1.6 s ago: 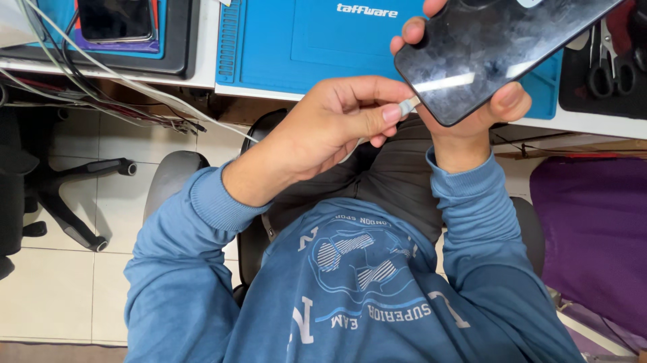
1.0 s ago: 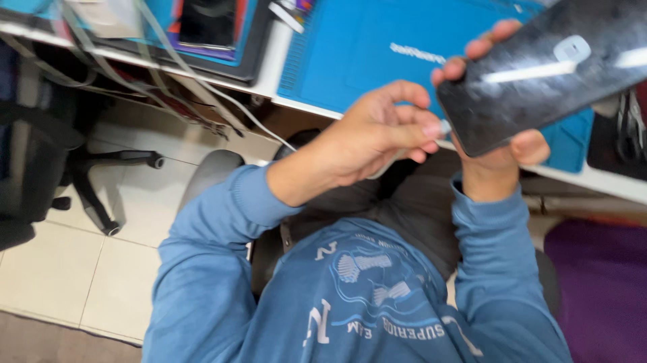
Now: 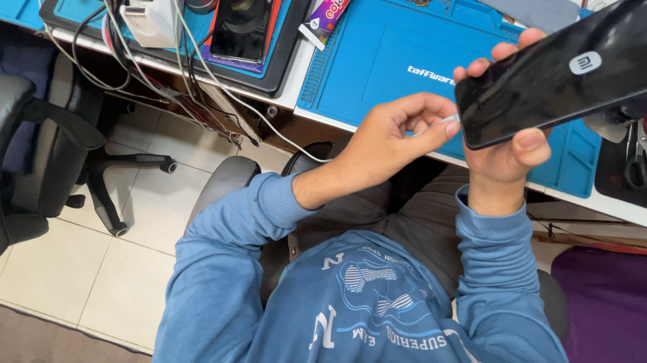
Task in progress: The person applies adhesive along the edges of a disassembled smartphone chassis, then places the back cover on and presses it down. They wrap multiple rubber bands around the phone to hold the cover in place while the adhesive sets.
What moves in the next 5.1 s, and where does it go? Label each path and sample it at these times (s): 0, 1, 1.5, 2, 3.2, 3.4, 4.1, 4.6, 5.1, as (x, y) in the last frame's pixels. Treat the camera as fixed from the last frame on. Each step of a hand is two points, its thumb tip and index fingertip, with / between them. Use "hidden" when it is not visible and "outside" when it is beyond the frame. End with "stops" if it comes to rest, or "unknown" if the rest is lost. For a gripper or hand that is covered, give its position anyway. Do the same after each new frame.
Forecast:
black smartphone: (561, 76) (446, 108) stops
white phone back cover: hidden hidden hidden (518, 67) (439, 110) (440, 111) (439, 109) (443, 108) (454, 111)
left hand: (451, 133)/(456, 120) (377, 125)/(374, 121) (382, 131)/(400, 57) (380, 59)/(393, 46) (380, 100)/(409, 87) (390, 105)/(410, 90) (402, 115)/(402, 99) (414, 120)/(425, 106) (432, 124)/(438, 107)
right hand: (524, 131)/(526, 43) (460, 141)/(460, 69) unknown

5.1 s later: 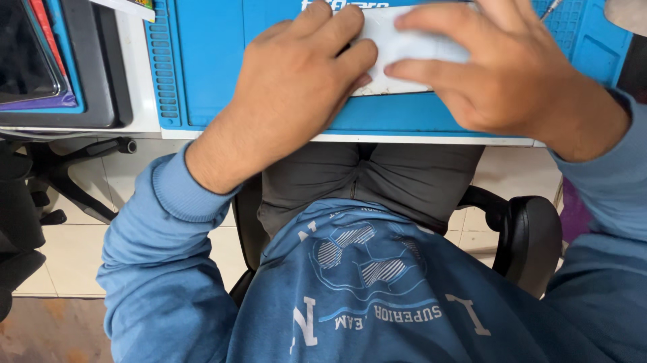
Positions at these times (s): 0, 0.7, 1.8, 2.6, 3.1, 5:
white phone back cover: (394, 50) (404, 50) (406, 54) (382, 56) (380, 55) (399, 48)
left hand: (364, 83)/(367, 54) (376, 89)/(386, 60) (361, 73)/(417, 69) (390, 133)/(407, 76) (389, 128)/(408, 73) (355, 62)/(376, 51)
right hand: (426, 78)/(399, 71) (412, 141)/(391, 105) (473, 169)/(464, 104) (454, 122)/(475, 36) (460, 84)/(474, 7) (360, 167)/(342, 111)

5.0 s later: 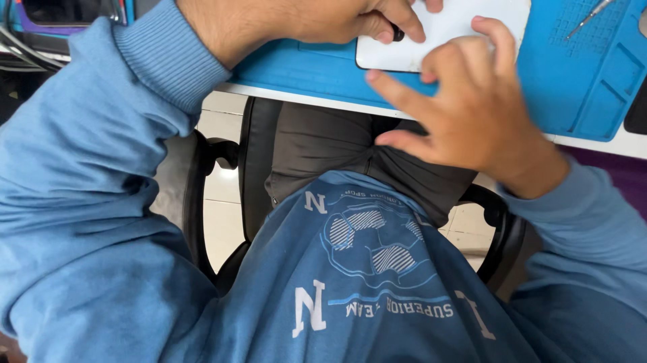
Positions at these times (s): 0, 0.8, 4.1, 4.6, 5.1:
black smartphone: hidden hidden outside (453, 9) (469, 35)
white phone back cover: (445, 30) (446, 35) hidden hidden (468, 24)
yellow rubber band: hidden hidden hidden (477, 45) outside
left hand: (399, 40)/(420, 31) (392, 54)/(407, 53) (366, 28)/outside (371, 20)/outside (406, 82)/(435, 17)
right hand: (387, 143)/(380, 85) (429, 156)/(434, 95) unknown

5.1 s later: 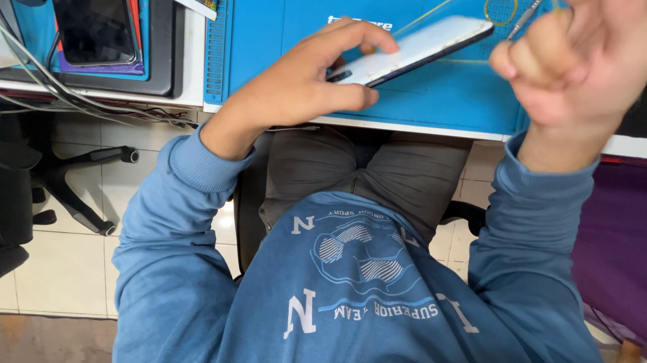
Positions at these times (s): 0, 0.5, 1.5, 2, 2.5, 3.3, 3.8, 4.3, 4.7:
black smartphone: (412, 58) (434, 34) (380, 114) (384, 16) (384, 21) (272, 139) (274, 153) (265, 146) (272, 148)
white phone back cover: (409, 50) (430, 26) (380, 107) (382, 14) (381, 19) hidden hidden hidden hidden
white charging cable: (182, 123) (182, 123) (182, 123) (182, 123) (182, 123) (300, 181) (233, 126) (225, 109) (236, 107)
yellow rubber band: (445, 30) (393, 48) (337, 91) (396, 22) (384, 21) (262, 154) (270, 164) (263, 158) (270, 159)
left hand: (368, 99)/(384, 47) (373, 106)/outside (293, 125)/(357, 70) (347, 68)/outside (354, 75)/(347, 2) (204, 159)/(290, 126) (211, 166)/(290, 143) (210, 163)/(283, 135) (223, 166)/(294, 132)
right hand: outside/(538, 23) (431, 69)/(415, 69) outside/(454, 42) (399, 61)/(396, 61) (421, 40)/(426, 31) (385, 139)/(399, 91) (375, 116)/(370, 109) (380, 104)/(372, 96) (373, 113)/(365, 106)

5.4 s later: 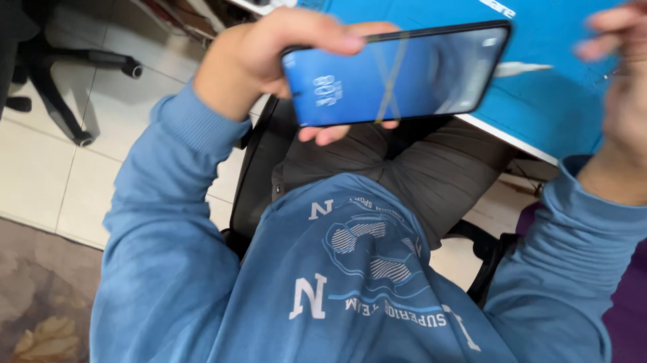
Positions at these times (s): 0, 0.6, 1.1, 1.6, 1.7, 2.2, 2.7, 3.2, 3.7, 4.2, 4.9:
black smartphone: (394, 76) (414, 82) (410, 94) (411, 115) (398, 121) (433, 12) (504, 15) outside (501, 11) (494, 16) (520, 62)
white charging cable: (521, 69) (372, 1) outside (403, 6) (426, 9) outside outside hidden hidden hidden hidden
yellow rubber band: (389, 86) (407, 88) (403, 100) (400, 118) (388, 124) (415, 25) (491, 32) outside (505, 17) (498, 22) (494, 82)
yellow rubber band: hidden hidden hidden hidden hidden hidden (588, 42) (586, 31) (585, 42) (570, 46) (607, 11)
left hand: (350, 44)/(409, 70) (384, 6)/(433, 88) (385, 35)/(434, 74) (373, 83)/(420, 100) (362, 90)/(414, 106) outside outside outside outside outside (490, 62)/(531, 46)
right hand: (541, 74)/(556, 41) (573, 53)/(562, 52) (507, 102)/(512, 90) (519, 120)/(526, 117) (540, 111)/(543, 115) (588, 86)/(583, 88) (615, 51)/(611, 53) (596, 40)/(583, 42) (597, 39)/(591, 25) (589, 42)/(571, 41) outside

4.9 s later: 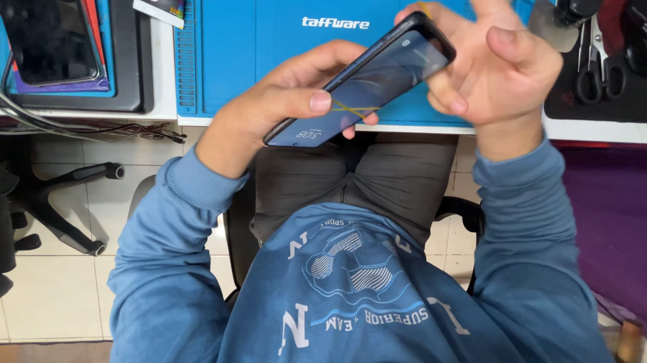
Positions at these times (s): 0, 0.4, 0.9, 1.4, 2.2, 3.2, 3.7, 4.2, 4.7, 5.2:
black smartphone: (362, 86) (380, 84) (389, 61) (348, 43) (346, 62) (363, 98) (328, 27) (334, 37) (378, 20) (376, 70)
white phone back cover: hidden (378, 79) (389, 59) (346, 41) (351, 60) (366, 98) (329, 25) (334, 39) (378, 20) (376, 70)
yellow rubber band: (351, 109) (344, 97) (344, 82) (329, 71) (343, 83) (348, 110) (320, 33) (338, 24) (355, 15) (356, 91)
yellow rubber band: (425, 10) (459, 44) (392, 51) (409, 69) (380, 61) (398, 101) (347, 5) hidden hidden hidden
left hand: (329, 102)/(372, 65) (364, 122)/(372, 67) (373, 127)/(323, 13) (349, 94)/outside (346, 111)/(370, 16) (346, 140)/(385, 58) (348, 61)/outside outside (332, 35)/outside (359, 121)/(401, 45)
right hand: (504, 37)/outside (578, 41)/(479, 13) (452, 93)/(426, 83) (560, 178)/(468, 144) (426, 83)/(436, 13) (395, 144)/(413, 63) unknown

